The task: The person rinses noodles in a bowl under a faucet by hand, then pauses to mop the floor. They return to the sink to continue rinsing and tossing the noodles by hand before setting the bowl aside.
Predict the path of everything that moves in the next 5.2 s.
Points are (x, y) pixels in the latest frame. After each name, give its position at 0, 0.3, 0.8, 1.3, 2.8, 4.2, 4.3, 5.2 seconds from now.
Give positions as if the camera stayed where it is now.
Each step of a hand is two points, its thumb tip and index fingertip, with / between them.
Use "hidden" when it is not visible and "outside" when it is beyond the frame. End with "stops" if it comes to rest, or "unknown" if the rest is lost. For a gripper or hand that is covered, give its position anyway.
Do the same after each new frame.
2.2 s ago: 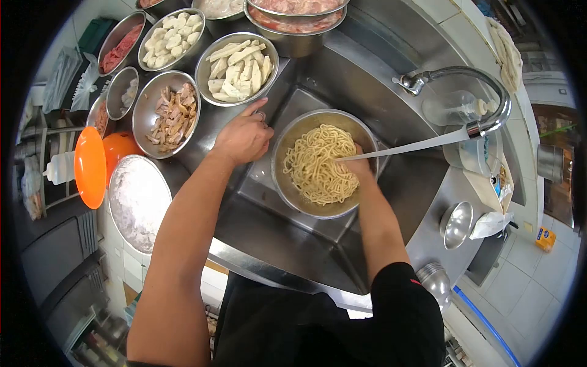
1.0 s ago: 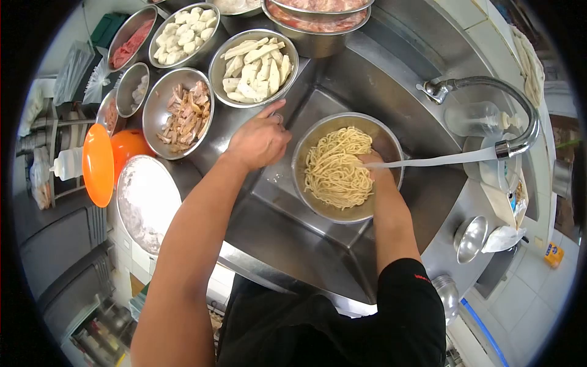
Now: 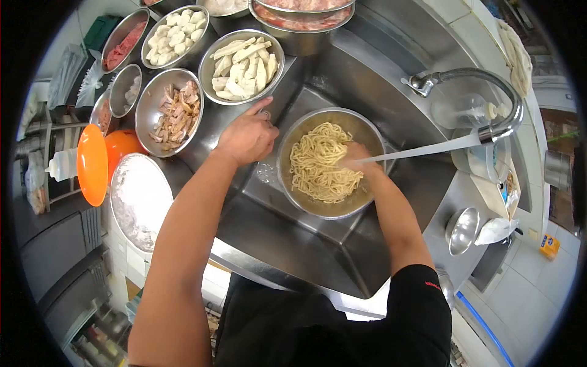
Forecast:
yellow noodles: (324, 163) (327, 164) (332, 167) (329, 166) (324, 170) (327, 172) (326, 170) (340, 177)
right hand: (341, 160)/(341, 141) (363, 166)/(356, 148) (371, 160)/(365, 146) (370, 149)/(370, 134) (332, 156)/(332, 144) (312, 164)/(316, 147) (314, 149)/(318, 141) (363, 154)/(372, 150)

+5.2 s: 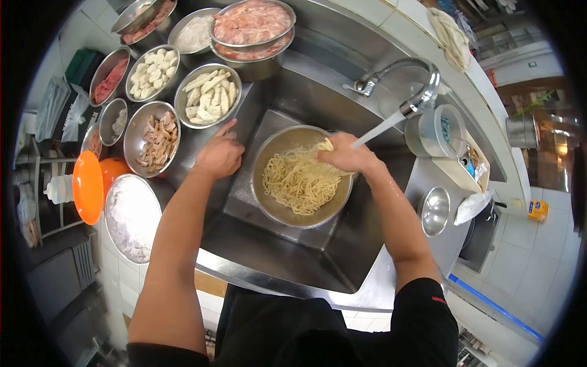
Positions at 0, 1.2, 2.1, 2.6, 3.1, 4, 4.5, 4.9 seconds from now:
yellow noodles: (302, 179) (297, 175) (310, 189) (302, 187) (301, 183) (307, 190) (300, 175) (298, 169)
left hand: (236, 155)/(234, 156) (297, 169)/(293, 170) (323, 159)/(323, 156) (324, 151)/(326, 151) (327, 145)/(331, 149) (266, 150)/(267, 148) (236, 170)/(237, 157) (236, 164)/(238, 155)
right hand: (318, 155)/(327, 152) (308, 171)/(300, 172) (333, 159)/(338, 142) (328, 161)/(329, 149) (332, 160)/(332, 150) (342, 148)/(333, 149) (304, 171)/(304, 165) (298, 175)/(300, 157)

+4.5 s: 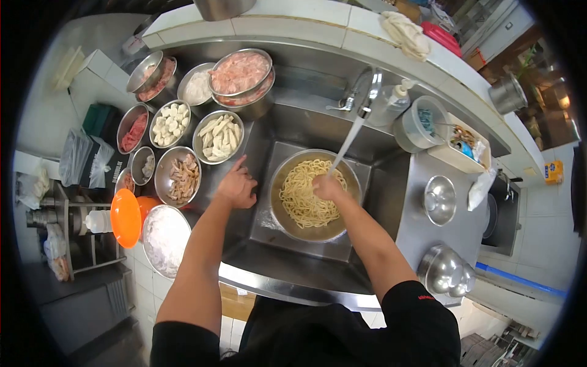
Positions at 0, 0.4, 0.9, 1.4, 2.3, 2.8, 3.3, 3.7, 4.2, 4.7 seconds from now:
yellow noodles: (310, 194) (311, 190) (306, 191) (309, 193) (304, 189) (311, 190) (303, 191) (300, 184) (301, 191) (311, 191)
right hand: (313, 189)/(313, 184) (311, 195)/(311, 178) (306, 190)/(305, 168) (311, 208)/(305, 194) (310, 185)/(311, 171) (314, 216)/(316, 211) (314, 197)/(313, 194) (322, 180)/(316, 171) (311, 191)/(310, 179) (299, 197)/(295, 186)

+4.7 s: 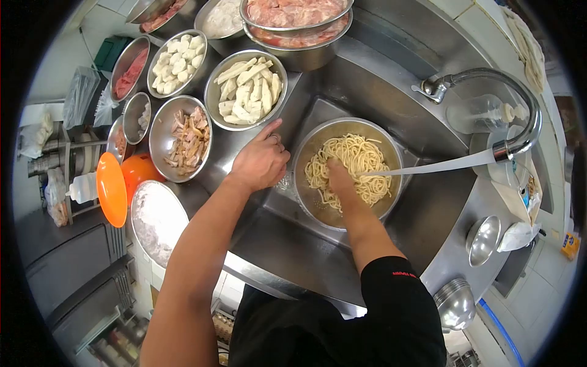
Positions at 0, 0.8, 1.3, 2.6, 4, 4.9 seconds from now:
yellow noodles: (349, 171) (344, 175) (349, 174) (338, 175) (338, 154) (339, 155)
right hand: (332, 173)/(330, 159) (331, 166)/(343, 151) (361, 189)/(351, 163) (351, 156)/(349, 148) (366, 160)/(347, 153) (369, 161)/(364, 163)

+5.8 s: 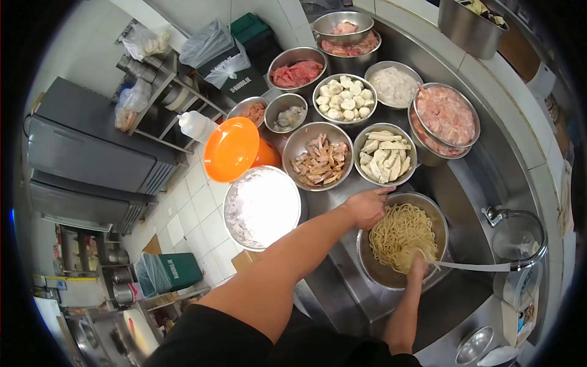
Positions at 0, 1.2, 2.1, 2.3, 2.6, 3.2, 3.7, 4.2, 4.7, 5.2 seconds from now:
small steel bowl: (475, 345) (475, 345) (475, 345) (475, 345) (475, 345) (475, 345) (475, 345) (475, 345) (476, 347) outside
left hand: (374, 218)/(371, 213) (376, 217)/(375, 214) (377, 216)/(375, 214) (376, 216)/(374, 214) (377, 216)/(375, 214) (377, 216)/(375, 214) (378, 219)/(377, 215) (379, 217)/(380, 214) (452, 253)/(453, 253) (451, 250)/(449, 252)
right hand: (414, 244)/(416, 238) (393, 235)/(401, 222) (410, 243)/(413, 230) (410, 243)/(415, 228) (393, 238)/(396, 228) (400, 258)/(402, 243) (424, 252)/(427, 231) (430, 257)/(428, 248) (459, 350)/(463, 347) outside

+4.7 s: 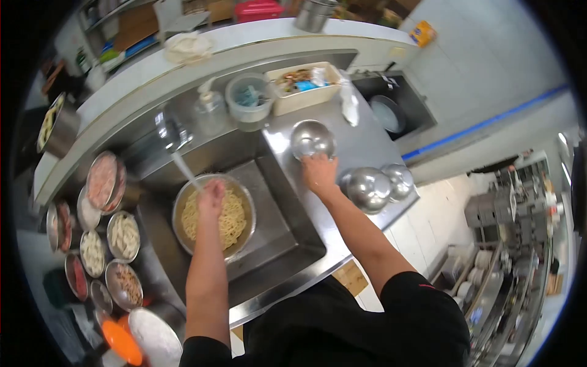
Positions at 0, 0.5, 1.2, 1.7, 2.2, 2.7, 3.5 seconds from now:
yellow noodles: (218, 218) (218, 218) (218, 218) (218, 218) (218, 218) (234, 232) (260, 241)
large steel colander bowl: (215, 217) (215, 217) (215, 217) (215, 217) (214, 217) (233, 229) (267, 246)
small steel bowl: (313, 141) (344, 145) (346, 148) stops
left hand: (212, 178)/(214, 177) (211, 179)/(213, 181) (214, 195)/(216, 194) (208, 203)/(211, 204) (178, 204)/(167, 192) (195, 235)/(193, 236) (193, 285)/(190, 271)
right hand: (307, 164)/(306, 159) (358, 150)/(353, 148) (357, 148)/(353, 149) (233, 207)/(233, 206) (231, 205)/(235, 200) (265, 205)/(272, 204) (351, 224)/(349, 225)

